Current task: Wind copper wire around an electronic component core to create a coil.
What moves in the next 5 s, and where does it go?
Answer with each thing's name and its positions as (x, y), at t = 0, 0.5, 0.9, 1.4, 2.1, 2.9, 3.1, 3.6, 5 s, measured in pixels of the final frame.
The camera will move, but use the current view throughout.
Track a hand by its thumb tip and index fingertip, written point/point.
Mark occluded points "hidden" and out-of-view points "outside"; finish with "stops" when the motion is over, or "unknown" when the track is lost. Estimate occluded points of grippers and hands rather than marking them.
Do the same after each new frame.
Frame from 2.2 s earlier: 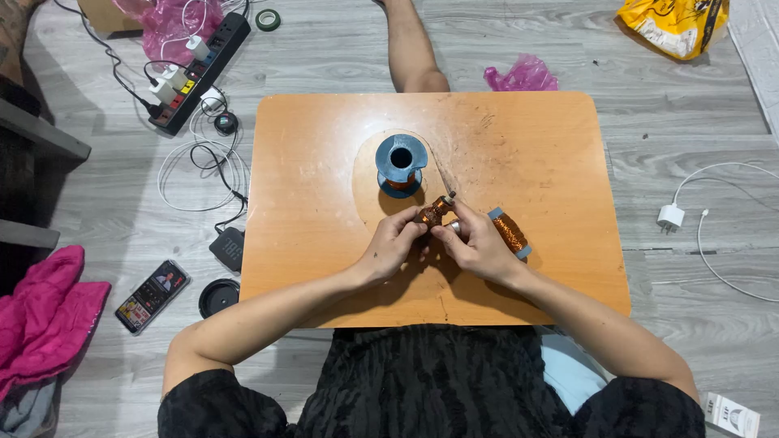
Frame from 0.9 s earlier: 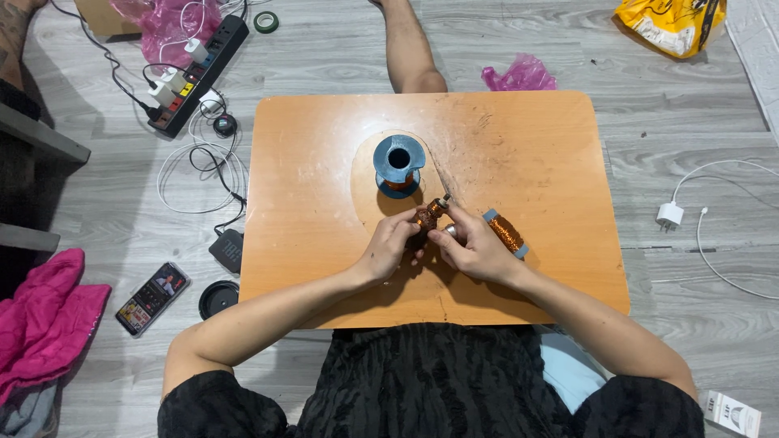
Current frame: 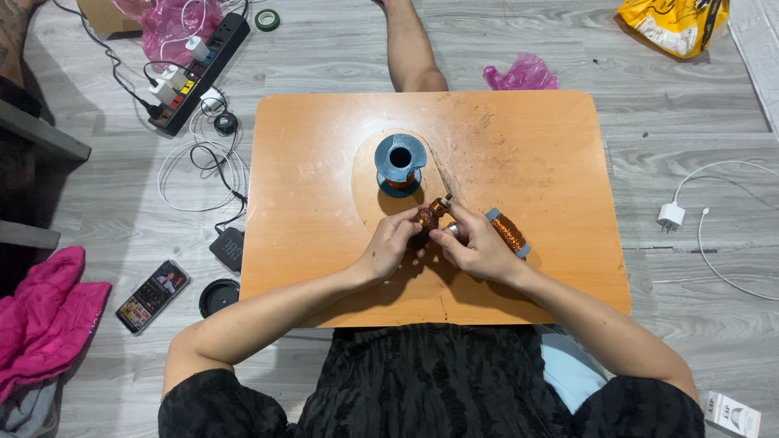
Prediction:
left hand: (416, 225)/(434, 208) (416, 225)/(434, 209) (416, 225)/(434, 207) (419, 222)/(435, 222) (419, 219)/(438, 206) (421, 224)/(433, 227) (420, 223)/(436, 214) (420, 229)/(436, 226) (418, 225)/(435, 214)
right hand: (437, 232)/(430, 192) (438, 232)/(429, 193) (437, 232)/(427, 193) (438, 226)/(430, 190) (434, 231)/(425, 222) (435, 231)/(430, 197) stops

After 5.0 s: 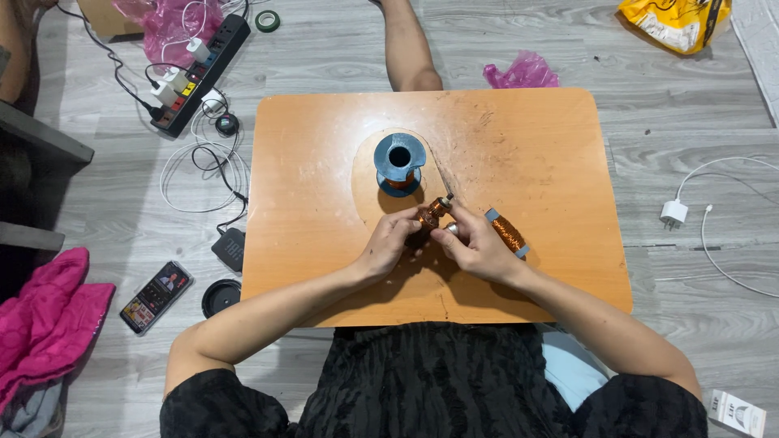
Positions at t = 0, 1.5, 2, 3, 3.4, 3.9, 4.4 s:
left hand: (419, 224)/(436, 213) (424, 231)/(433, 240) (420, 232)/(442, 227) (414, 226)/(431, 231) (418, 224)/(434, 224) stops
right hand: (438, 233)/(430, 196) (436, 235)/(435, 195) (436, 238)/(428, 209) (433, 235)/(416, 209) (438, 230)/(430, 195) (436, 235)/(430, 196) (436, 237)/(431, 206)

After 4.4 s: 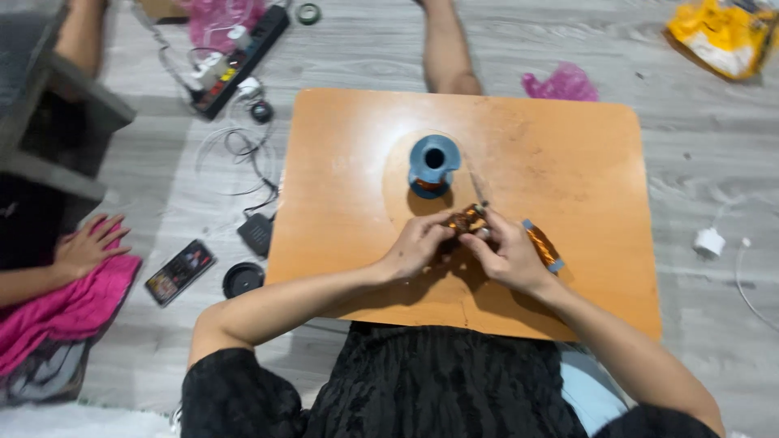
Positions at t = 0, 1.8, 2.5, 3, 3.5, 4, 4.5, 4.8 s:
copper-wound armature core: (464, 223) (365, 219) (469, 185) (473, 205) (446, 209) (486, 186) (473, 182) (455, 198)
teal tumbler: hidden outside hidden hidden (217, 37) (120, 124) (61, 107) hidden
left hand: (451, 233)/(466, 228) (365, 223)/(377, 225) (462, 187)/(471, 191) (474, 206)/(466, 226) (445, 206)/(435, 232) (151, 120)/(208, 169) (421, 193)/(420, 210) (451, 198)/(445, 219)
right hand: (463, 241)/(461, 209) outside unknown

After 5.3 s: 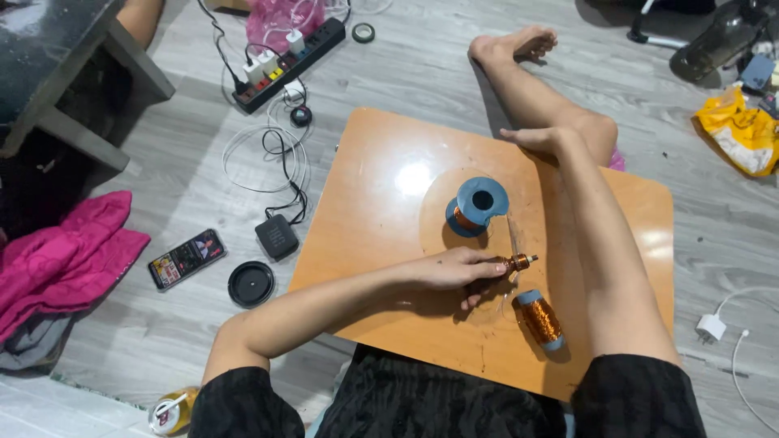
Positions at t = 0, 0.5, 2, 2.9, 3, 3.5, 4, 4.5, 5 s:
copper-wound armature core: (505, 268) (504, 265) (492, 254) (492, 274) (494, 274) (499, 269) (497, 269) (504, 267) (495, 270)
left hand: (505, 266)/(494, 286) (503, 267)/(491, 285) (486, 261)/(492, 280) (483, 262)/(496, 265) (485, 262)/(495, 269) (491, 275)/(500, 274) (486, 266)/(494, 275) (492, 275)/(501, 276) (484, 270)/(497, 275)
right hand: (511, 114)/(526, 141) (491, 144)/(519, 151) (505, 279)/(501, 275) (501, 293)/(495, 258) (502, 289)/(499, 258) (506, 285)/(504, 251) (506, 288)/(500, 258) (507, 282)/(501, 266) (505, 289)/(502, 254)

